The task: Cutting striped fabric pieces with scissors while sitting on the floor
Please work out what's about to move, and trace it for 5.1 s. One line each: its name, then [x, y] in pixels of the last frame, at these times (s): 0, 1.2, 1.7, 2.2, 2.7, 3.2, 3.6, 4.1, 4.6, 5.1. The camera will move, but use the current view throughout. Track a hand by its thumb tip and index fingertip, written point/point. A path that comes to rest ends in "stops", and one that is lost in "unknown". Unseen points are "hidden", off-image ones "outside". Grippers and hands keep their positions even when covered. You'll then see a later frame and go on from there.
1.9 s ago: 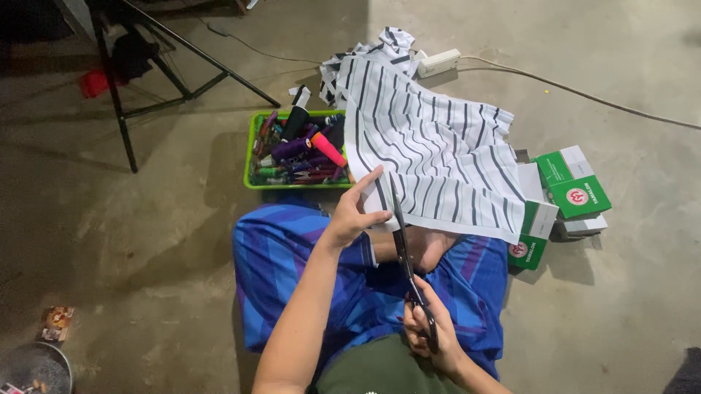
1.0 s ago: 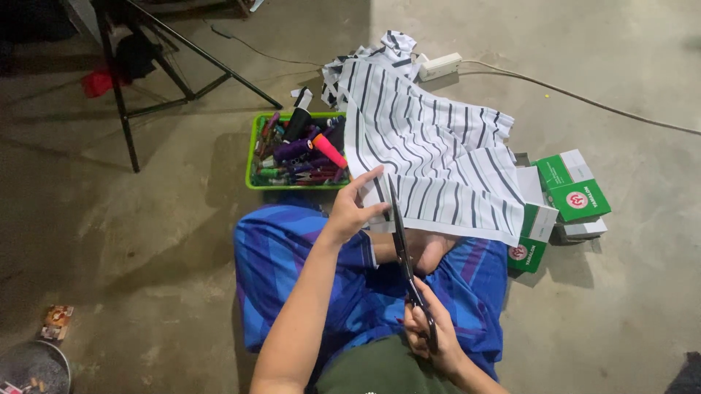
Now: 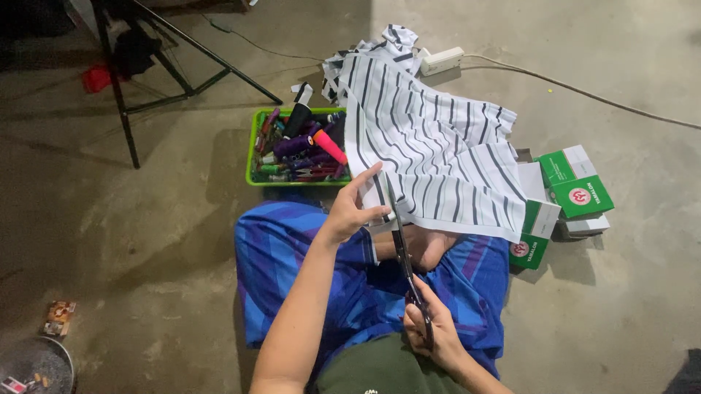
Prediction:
black-handled tailor's scissors: [407, 269] [410, 270] [410, 269] [413, 269] [411, 268] [408, 271] [434, 270] [438, 281] stops
left hand: [389, 209]/[382, 166] [393, 212]/[386, 165] [386, 194]/[388, 167] [396, 214]/[389, 164] [389, 200]/[390, 168] [363, 188]/[363, 164] [361, 209]/[350, 193] [373, 242]/[376, 223] [379, 252]/[388, 243] [416, 295]/[409, 282]
right hand: [410, 309]/[408, 274] [411, 309]/[409, 276] [409, 309]/[408, 275] [416, 309]/[409, 276] [410, 305]/[409, 273] [410, 306]/[411, 269] [453, 307]/[444, 270] [461, 272]/[458, 245] [410, 254]/[407, 243] [381, 257]/[390, 263]

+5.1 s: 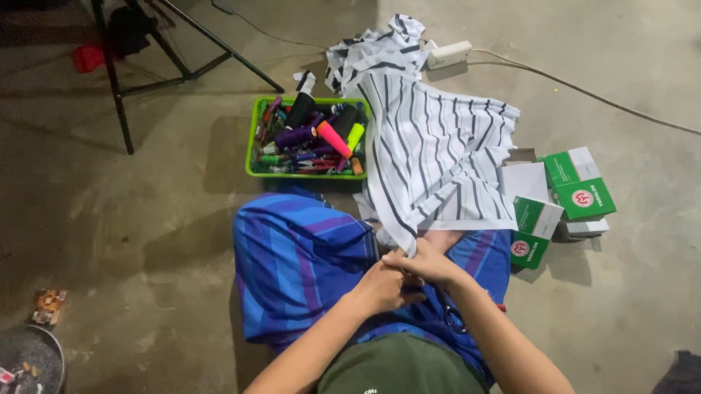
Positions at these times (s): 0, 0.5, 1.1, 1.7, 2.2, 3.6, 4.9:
black-handled tailor's scissors: [450, 312] [450, 312] [450, 312] [450, 312] [450, 312] [437, 279] [454, 251]
white fabric with black stripes: [435, 159] [436, 158] [437, 157] [441, 158] [443, 174] [444, 163] [442, 161]
left hand: [418, 295]/[411, 281] [414, 291]/[410, 276] [338, 234]/[335, 208] [338, 207]/[347, 193] [362, 246]/[363, 250] [368, 210]/[378, 202] [379, 194]/[390, 180]
right hand: [384, 256]/[393, 262] [380, 253]/[398, 246] [450, 246]/[452, 215] [557, 219]/[546, 213] [472, 270]/[464, 266] [455, 314]/[455, 286] [455, 301]/[440, 252]

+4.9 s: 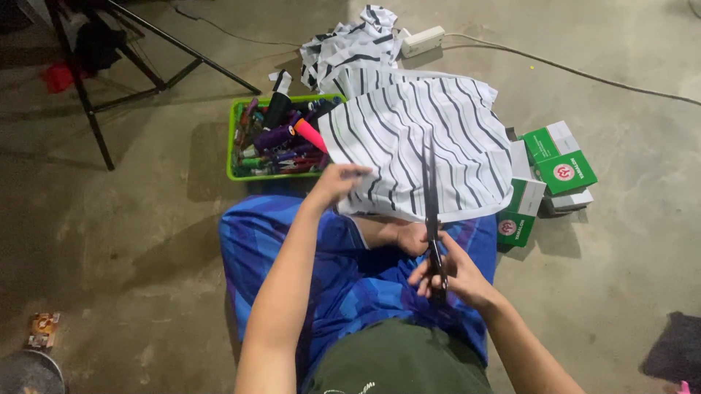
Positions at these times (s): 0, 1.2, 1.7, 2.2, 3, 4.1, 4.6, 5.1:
black-handled tailor's scissors: [433, 233] [411, 249] [407, 246] [401, 245] stops
left hand: [359, 185]/[369, 170] [370, 166]/[369, 133] [376, 176]/[372, 137] [380, 187]/[375, 143] [372, 176]/[375, 149] [372, 178]/[368, 147] [378, 188]/[373, 148] [372, 179]/[370, 149]
right hand: [435, 282]/[421, 236] [437, 283]/[400, 250] [423, 278]/[404, 246] [406, 280]/[402, 241] [402, 284]/[404, 246] [407, 285]/[401, 247] [402, 281]/[402, 244] [400, 283]/[399, 242]

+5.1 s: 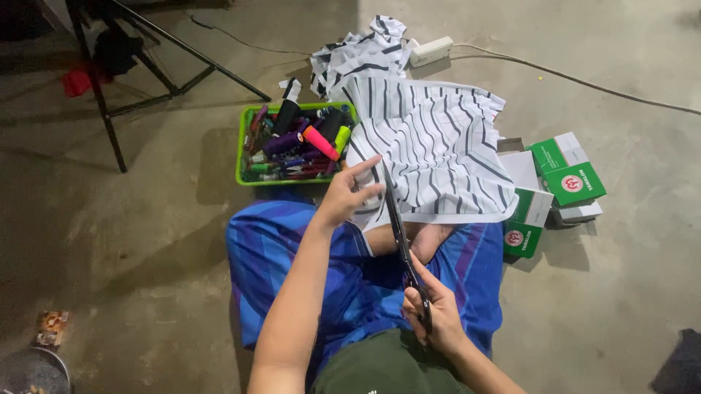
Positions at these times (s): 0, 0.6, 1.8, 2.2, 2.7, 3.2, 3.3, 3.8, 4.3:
left hand: [381, 187]/[379, 158] [381, 193]/[375, 151] [384, 196]/[376, 146] [386, 199]/[380, 150] stops

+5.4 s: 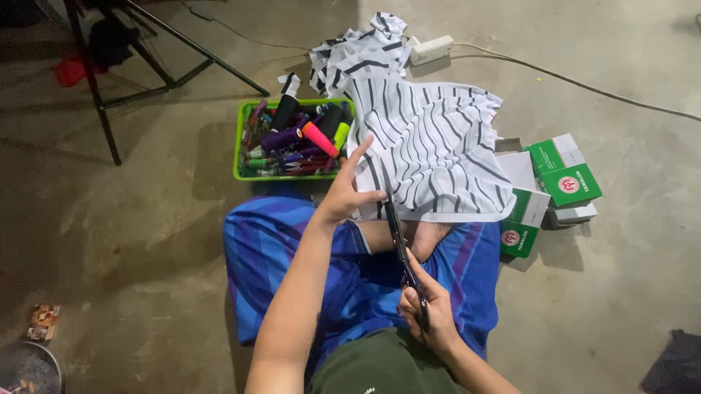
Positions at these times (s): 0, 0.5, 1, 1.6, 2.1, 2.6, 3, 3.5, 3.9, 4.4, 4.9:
left hand: [385, 194]/[373, 140] [386, 190]/[382, 150] [384, 191]/[377, 142] [383, 184]/[383, 153] [384, 192]/[378, 146] [386, 198]/[379, 145] [387, 199]/[380, 146] [380, 181]/[385, 155] [384, 190]/[379, 145] [385, 195]/[377, 144] [380, 188]/[378, 147]

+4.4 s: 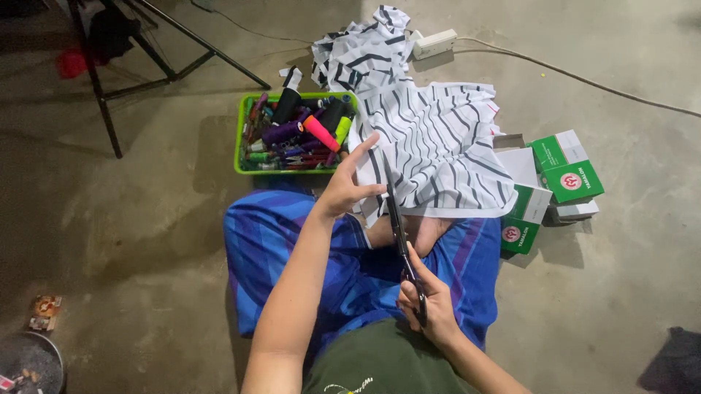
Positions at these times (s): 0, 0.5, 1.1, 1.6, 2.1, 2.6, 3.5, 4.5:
black-handled tailor's scissors: [402, 246] [401, 246] [401, 244] [398, 247] [400, 245] [422, 257] [460, 272] [460, 272]
left hand: [386, 188]/[378, 137] [381, 181]/[379, 140] [384, 191]/[383, 147] [382, 180]/[376, 135] [383, 189]/[380, 142] [339, 135]/[331, 123] [425, 193]/[422, 159] [408, 207]/[414, 205]
right hand: [405, 286]/[407, 244] [405, 285]/[406, 244] [403, 285]/[406, 243] [403, 284]/[407, 244] [401, 288]/[407, 242] [438, 302]/[427, 262] [432, 190]/[427, 160] [404, 242]/[405, 232]

